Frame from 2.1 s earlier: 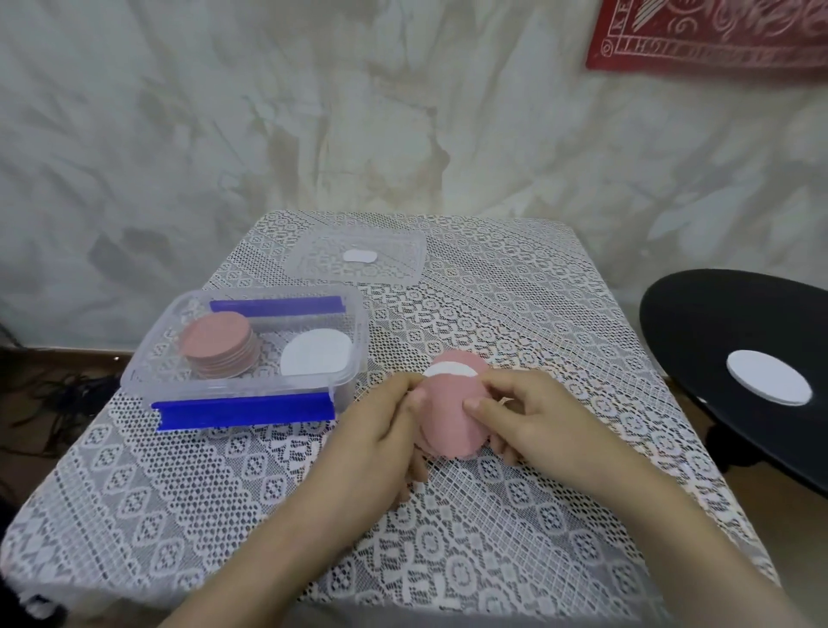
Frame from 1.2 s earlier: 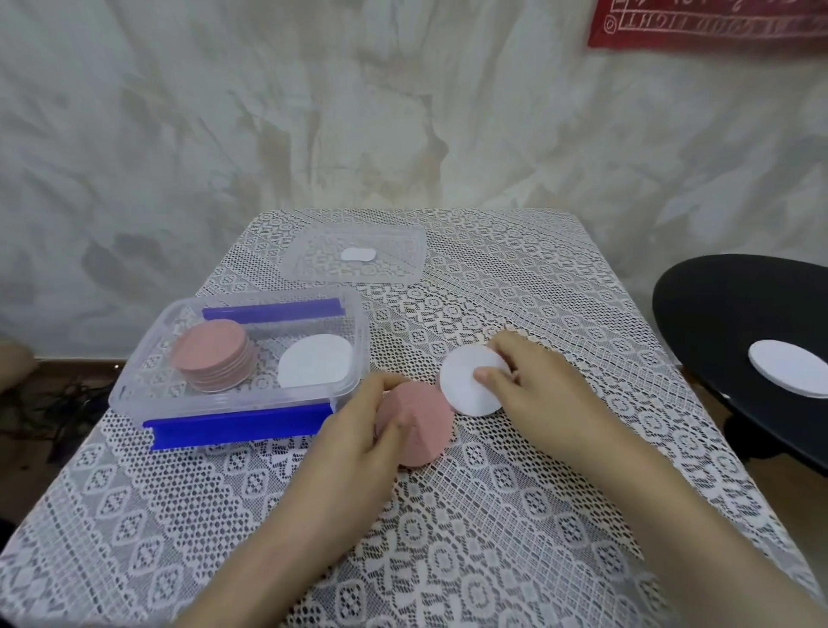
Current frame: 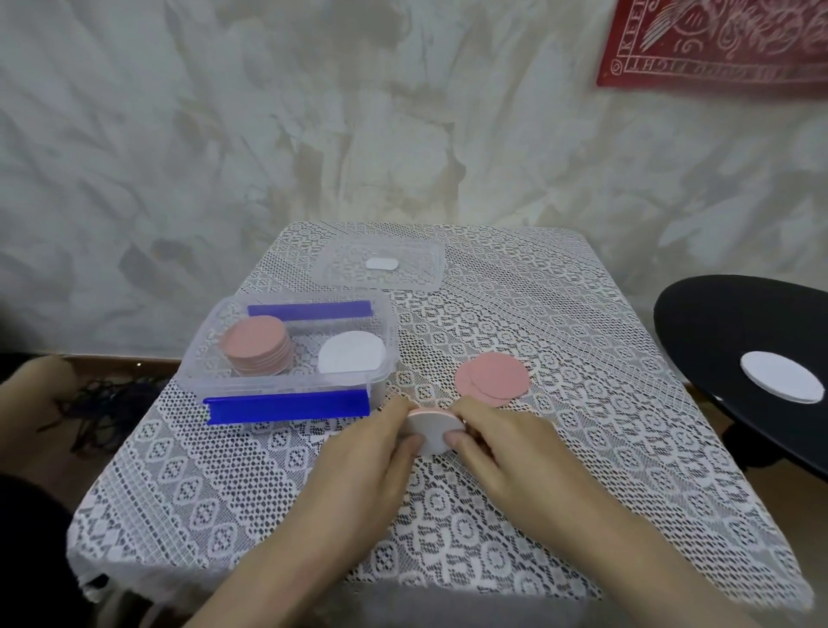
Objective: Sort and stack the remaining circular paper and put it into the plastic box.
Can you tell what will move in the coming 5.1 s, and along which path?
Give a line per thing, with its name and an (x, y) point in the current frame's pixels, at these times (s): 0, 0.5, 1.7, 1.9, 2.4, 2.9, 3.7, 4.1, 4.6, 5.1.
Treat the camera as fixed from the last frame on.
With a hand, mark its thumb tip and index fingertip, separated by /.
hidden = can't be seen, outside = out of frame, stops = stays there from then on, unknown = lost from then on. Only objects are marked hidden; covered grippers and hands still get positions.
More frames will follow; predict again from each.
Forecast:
pink paper circles: (431, 412) (346, 372) hidden hidden hidden hidden hidden hidden hidden hidden
white paper circle: (432, 431) (353, 400) (250, 346) (263, 334) (255, 331) (249, 332) stops
small stack of pink paper circles: (492, 378) (492, 378) (492, 378) (492, 378) (492, 378) (492, 378) (497, 373) (502, 380) (482, 410) (472, 411)
left hand: (426, 433)/(423, 431) (347, 407)/(351, 393) (208, 343)/(194, 301) (210, 347)/(201, 307) (216, 333)/(208, 305) (358, 312)/(342, 289) (507, 383)/(497, 367) (493, 392)/(493, 350) (478, 391)/(469, 407) (460, 391)/(454, 412)
right hand: (445, 432)/(455, 450) (379, 394)/(368, 396) (229, 370)/(249, 331) (255, 346)/(258, 317) (245, 340)/(259, 317) (387, 312)/(399, 302) (492, 378)/(507, 355) (516, 367)/(529, 383) (486, 398)/(500, 408) (494, 378)/(489, 387)

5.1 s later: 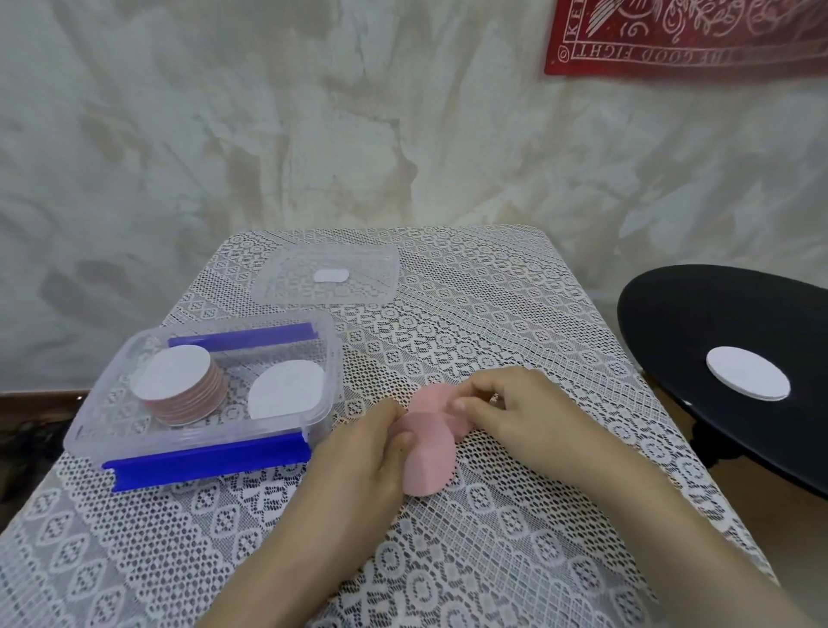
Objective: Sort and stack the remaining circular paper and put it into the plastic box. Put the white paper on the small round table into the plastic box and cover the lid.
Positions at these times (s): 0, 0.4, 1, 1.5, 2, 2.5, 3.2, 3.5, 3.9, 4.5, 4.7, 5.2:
clear plastic box with blue latches: (213, 396) (213, 396) (213, 396) (213, 396) (213, 396) (213, 396) (213, 396) (213, 396) (244, 394) (366, 396) stops
small stack of pink paper circles: (430, 440) (429, 438) (398, 468) (347, 480) (259, 446) (162, 392) (179, 373) (307, 371) stops
left hand: (411, 424)/(404, 451) (391, 433)/(399, 451) (368, 468)/(397, 462) (320, 491)/(339, 472) (222, 451)/(239, 441) (99, 410)/(108, 374) (98, 404)/(91, 351) (96, 407)/(93, 355) (151, 400)/(115, 350) (298, 400)/(252, 345) (365, 368)/(335, 309) (651, 343)/(608, 295)
right hand: (451, 402)/(446, 412) (443, 411)/(463, 395) (397, 471)/(403, 457) (364, 482)/(365, 488) (274, 448)/(262, 442) (173, 377)/(170, 368) (158, 398)/(169, 359) (167, 362)/(196, 328) (320, 366)/(337, 321) (437, 364)/(449, 321) (442, 356)/(449, 319) (695, 357)/(694, 322)

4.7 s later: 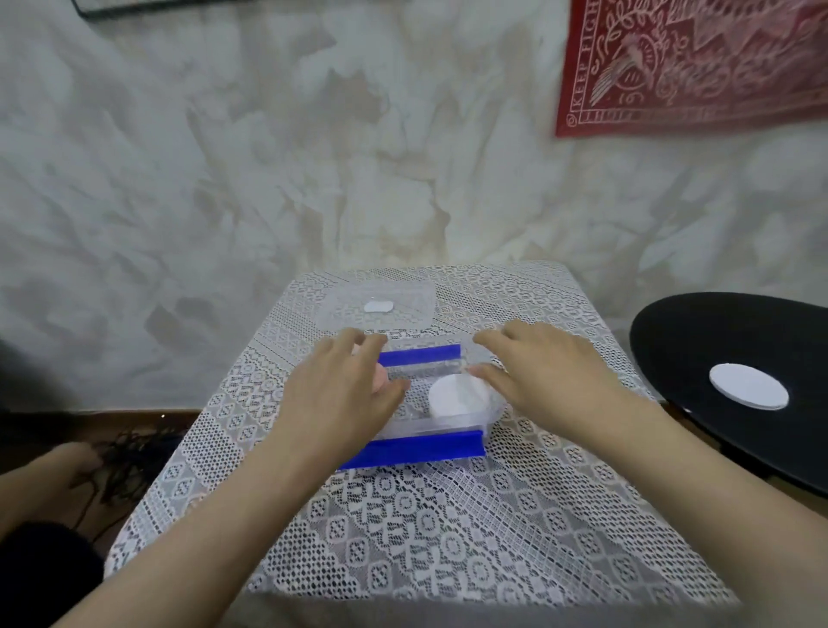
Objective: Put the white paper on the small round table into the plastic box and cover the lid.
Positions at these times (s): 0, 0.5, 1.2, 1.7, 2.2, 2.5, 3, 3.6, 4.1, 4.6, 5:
stack of white paper circles: (748, 386) (752, 385) (758, 383) (753, 398) (708, 410) (507, 470) (417, 491) (411, 494) (358, 397) (355, 379) (355, 377)
left hand: (409, 368)/(386, 326) (643, 353)/(608, 315) (755, 385)/(726, 378) (744, 397)/(726, 394) (709, 423)/(689, 392) (499, 465)/(499, 465) (401, 492)/(417, 464) (397, 498)/(397, 500) (346, 400)/(350, 348) (332, 379)/(320, 340) (330, 378)/(322, 344)
right hand: (468, 361)/(474, 334) (680, 364)/(684, 337) (796, 396)/(778, 393) (771, 396)/(743, 367) (729, 411)/(707, 389) (524, 470)/(514, 455) (430, 492)/(430, 490) (430, 497)/(444, 520) (376, 392)/(367, 371) (374, 363)/(364, 364) (347, 382)/(360, 363)

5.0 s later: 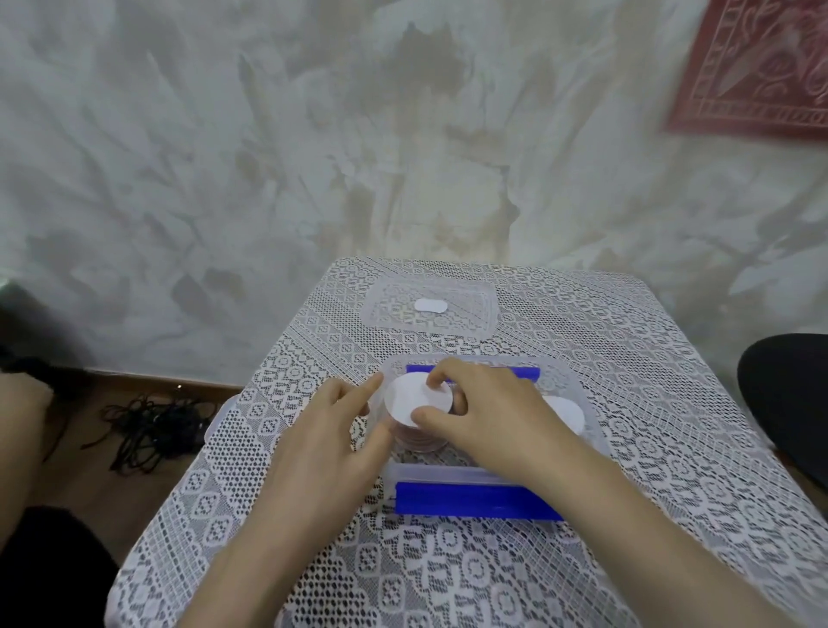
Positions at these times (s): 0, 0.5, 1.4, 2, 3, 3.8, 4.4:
clear plastic box with blue latches: (481, 434) (481, 434) (481, 434) (481, 434) (481, 434) (464, 455) (464, 468)
stack of white paper circles: (418, 399) (419, 400) (419, 400) (419, 400) (418, 396) (403, 421) (403, 421)
white-topped stack of paper circles: (564, 416) (547, 418) (517, 421) (544, 444) hidden (540, 479) (540, 479)
left hand: (397, 404)/(384, 356) (396, 405)/(381, 358) (394, 405)/(382, 359) (390, 408)/(380, 362) (391, 405)/(384, 364) (373, 423)/(363, 381) (386, 302)/(370, 288)
right hand: (411, 407)/(425, 382) (470, 382)/(451, 378) (539, 414)/(533, 428) (583, 429)/(546, 442) (423, 421)/(426, 370) (568, 430)/(570, 392) (481, 307)/(495, 298)

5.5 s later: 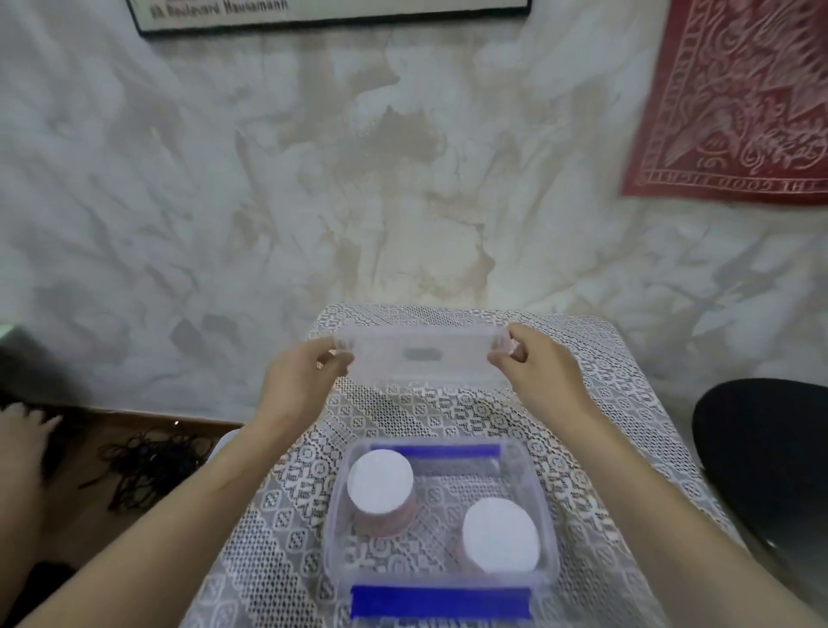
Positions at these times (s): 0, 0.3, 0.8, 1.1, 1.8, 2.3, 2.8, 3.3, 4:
clear plastic box with blue latches: (441, 521) (441, 521) (441, 521) (441, 521) (439, 525) (438, 521) (443, 486) (442, 474) (446, 481)
clear plastic lid with label: (422, 355) (436, 414) (439, 508) (439, 510) (440, 513) (442, 512) (445, 480) (440, 463) (444, 475)
left hand: (344, 351)/(345, 362) (319, 394)/(347, 393) (348, 486)/(336, 450) (356, 492)/(335, 456) (353, 499)/(334, 457) (359, 513)/(342, 472) (378, 432)/(360, 407) (394, 416)/(352, 375) (401, 456)/(403, 417)
right hand: (489, 351)/(497, 357) (557, 417)/(525, 405) (525, 497)/(531, 454) (523, 503)/(535, 462) (523, 517)/(536, 465) (516, 463)/(530, 436) (510, 487)/(522, 456) (476, 460)/(490, 434) (495, 468)/(488, 450)

